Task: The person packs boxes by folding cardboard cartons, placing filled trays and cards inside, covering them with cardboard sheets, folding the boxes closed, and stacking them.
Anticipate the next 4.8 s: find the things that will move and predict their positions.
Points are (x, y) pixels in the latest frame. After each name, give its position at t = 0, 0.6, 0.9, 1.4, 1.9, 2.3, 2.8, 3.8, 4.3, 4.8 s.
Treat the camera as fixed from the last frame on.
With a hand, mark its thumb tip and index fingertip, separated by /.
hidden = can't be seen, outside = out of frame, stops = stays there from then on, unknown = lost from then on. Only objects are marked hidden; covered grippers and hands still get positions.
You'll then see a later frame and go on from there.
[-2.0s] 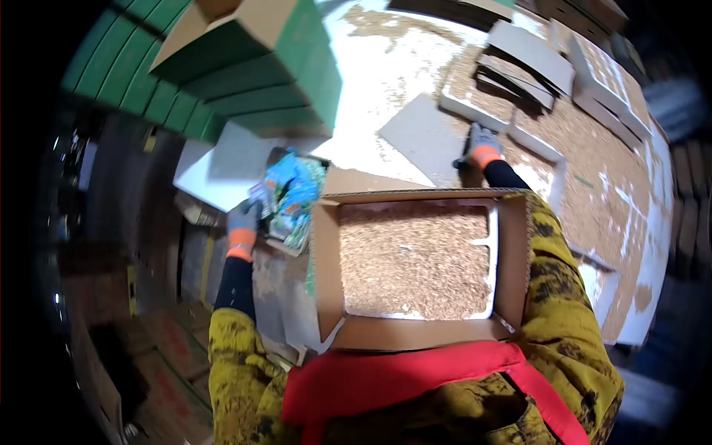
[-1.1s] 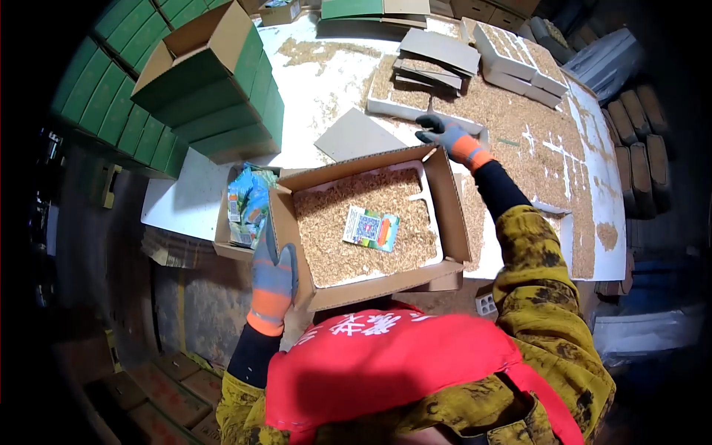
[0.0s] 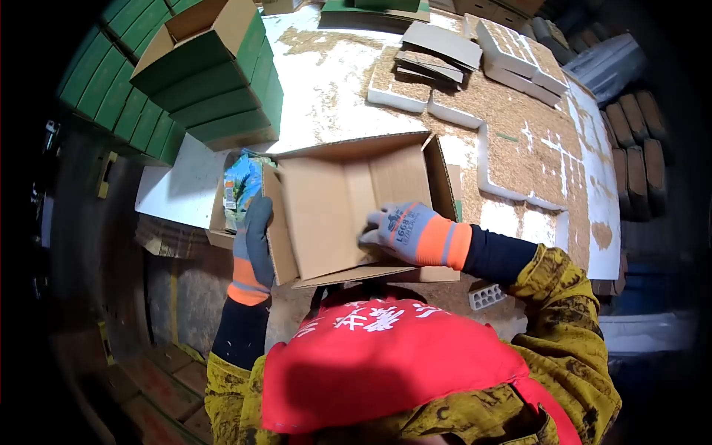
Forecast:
green and brown carton: (358, 209) (368, 211) (370, 220) outside (180, 30) stops
cardboard sheet: (334, 217) (368, 218) (368, 218) hidden hidden hidden hidden hidden hidden hidden
green and brown carton: hidden hidden hidden (360, 221) (360, 221) (360, 221) (384, 163) (359, 208) (365, 214) (364, 177)
left hand: (270, 222)/(270, 199) (307, 233)/(306, 209) (336, 236)/(311, 210) (130, 109)/(135, 97) (165, 103)/(159, 94) (259, 180)/(241, 152) (271, 123)/(243, 75) (352, 213)/(340, 196) (311, 185)/(251, 151) (272, 184)/(268, 156)
right hand: (383, 244)/(370, 237) (471, 181)/(469, 144) (408, 214)/(425, 184) (433, 32)/(411, 25) (216, 9)/(217, 13) (421, 154)/(452, 146) (501, 190)/(499, 177) (445, 316)/(425, 278) (421, 230)/(427, 170) (494, 237)/(488, 211)

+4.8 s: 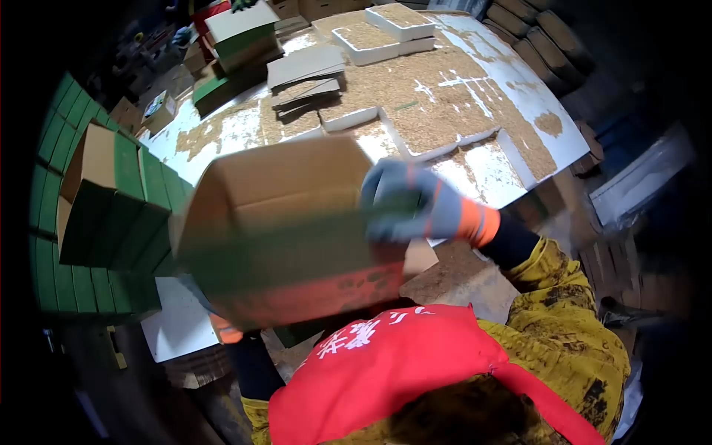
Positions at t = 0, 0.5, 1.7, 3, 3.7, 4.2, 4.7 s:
green and brown carton: (295, 231) (304, 263) (313, 241) (323, 244) stops
white foam tray of husks: (421, 120) (421, 120) (455, 148) (327, 245) stops
bunch of cardboard sheets: hidden hidden hidden (294, 86) (296, 88) (305, 70) (404, 132)
left hand: (231, 284)/(214, 265) (247, 279)/(245, 262) (257, 259)/(250, 243) (215, 313)/(214, 315) (203, 329)/(203, 330) stops
right hand: (391, 228)/(377, 207) (439, 137)/(456, 142) (515, 186)/(508, 169) (315, 91)/(317, 82) (313, 100)/(300, 66) (337, 75)/(318, 66) (430, 176)/(420, 155)

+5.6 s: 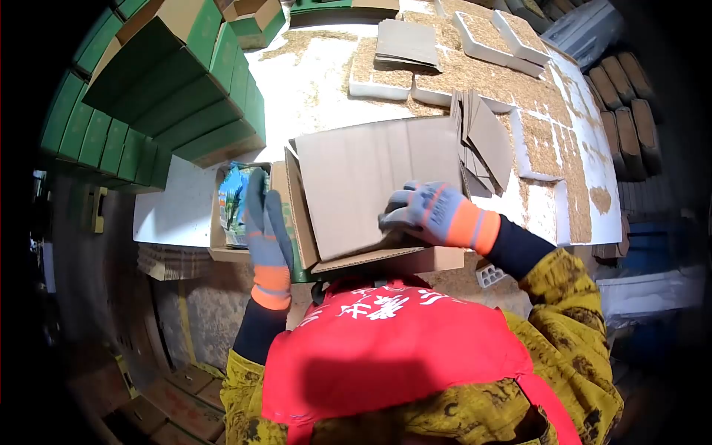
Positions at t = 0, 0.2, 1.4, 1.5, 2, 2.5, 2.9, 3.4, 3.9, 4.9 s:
green and brown carton: (362, 211) (375, 194) outside outside (140, 26) stops
green and brown carton: hidden hidden (310, 209) (310, 209) (310, 209) (363, 207) (397, 188) (378, 258) (329, 208) (333, 227)
left hand: (273, 199)/(264, 174) (289, 213)/(290, 178) (90, 108)/(102, 95) (102, 105)/(110, 95) (107, 111)/(105, 103) (301, 192)/(268, 175) (292, 189)/(292, 175) (294, 224)/(281, 212) (305, 145)/(313, 189) (245, 183)/(251, 169)
right hand: (400, 231)/(386, 224) (412, 224)/(393, 210) outside outside (212, 12)/outside (443, 196)/(456, 191) (503, 163)/(513, 142) (444, 268)/(435, 262) (391, 239)/(387, 190) (390, 297)/(387, 283)

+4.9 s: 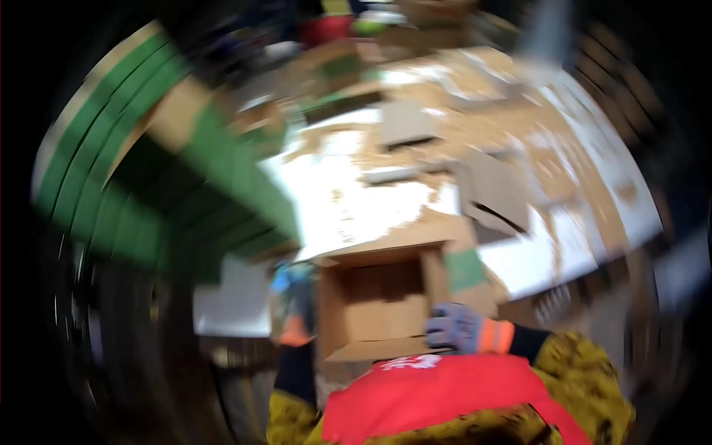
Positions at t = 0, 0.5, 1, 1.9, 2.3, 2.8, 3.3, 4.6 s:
green and brown carton: (380, 306) (373, 297) (394, 287) (393, 290) (410, 292) (410, 292) (410, 292) (419, 294)
white foam tray of husks: (601, 217) (604, 224) (600, 223) (406, 287) (408, 297) (407, 297) (407, 297) hidden
colorful printed card: hidden hidden hidden hidden hidden (293, 300) (269, 297) hidden
cardboard sheet: hidden (503, 191) (503, 191) (503, 191) (503, 191) (503, 179) (497, 168) (425, 288)
left hand: (298, 280)/(300, 267) (311, 282)/(311, 271) (334, 279)/(339, 265) (317, 280)/(316, 265) (299, 313)/(281, 306) (291, 310)/(289, 310) (273, 299)/(270, 293) (383, 302)/(346, 285)
right hand: (440, 357)/(436, 345) (613, 246)/(619, 253) (607, 260)/(613, 250) (467, 279)/(468, 239) (457, 270)/(462, 261) (508, 212)/(513, 183) (526, 186)/(523, 174) (450, 251)/(444, 239)

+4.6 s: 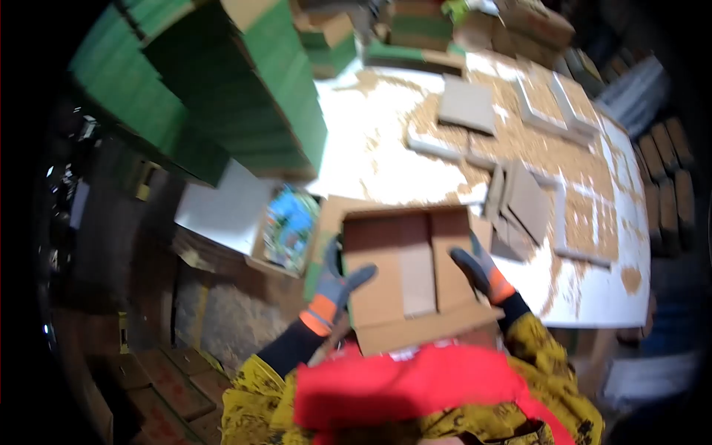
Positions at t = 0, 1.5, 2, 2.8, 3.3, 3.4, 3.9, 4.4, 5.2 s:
green and brown carton: (409, 276) outside outside outside outside outside outside outside hidden
green and brown carton: hidden (374, 258) (410, 242) (418, 298) (401, 274) (400, 276) (397, 274) (377, 230) (350, 257)
left hand: (371, 268)/(342, 236) (260, 182)/(247, 162) (326, 225)/(292, 208) (334, 272)/(337, 262) (338, 254)/(336, 240) (376, 258)/(376, 250) (341, 246)/(296, 219) (285, 214)/(296, 199) (297, 237)/(300, 223)
right hand: (456, 248)/(455, 233) (426, 165)/(434, 152) (511, 241)/(521, 229) (440, 327)/(428, 305) (469, 369)/(468, 350) (448, 352)/(434, 307) (430, 287)/(436, 240) (455, 299)/(469, 270) (574, 240)/(591, 258)

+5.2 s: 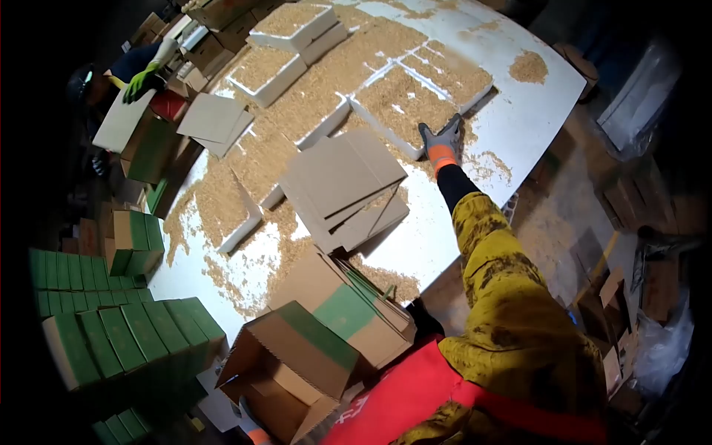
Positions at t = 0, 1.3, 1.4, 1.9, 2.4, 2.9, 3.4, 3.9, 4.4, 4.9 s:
green and brown carton: (289, 373) (266, 409) (272, 425) (289, 405) (289, 405) (289, 405) (284, 413) (296, 389) (175, 314) hidden
white foam tray of husks: (403, 109) outside outside (305, 390) (288, 407) (288, 407) hidden hidden hidden hidden
cardboard sheet: (343, 176) (343, 176) (343, 176) (343, 176) (346, 198) (341, 159) (297, 394) (306, 382) (306, 382) hidden
left hand: (248, 405)/(240, 394) (247, 416)/(231, 399) (245, 432)/(231, 411) (256, 420)/(248, 417) (248, 417)/(243, 414) (249, 436)/(240, 428) (263, 435)/(243, 426) (290, 408)/(276, 395) (159, 440)/(142, 426) unknown
right hand: (423, 128)/(462, 117) outside/(255, 399) outside/(261, 398) (330, 340)/(327, 326) (300, 283)/(298, 248) (352, 197)/(343, 179) (318, 420)/(303, 417) (302, 360)/(293, 319) (213, 297)/(203, 274) unknown

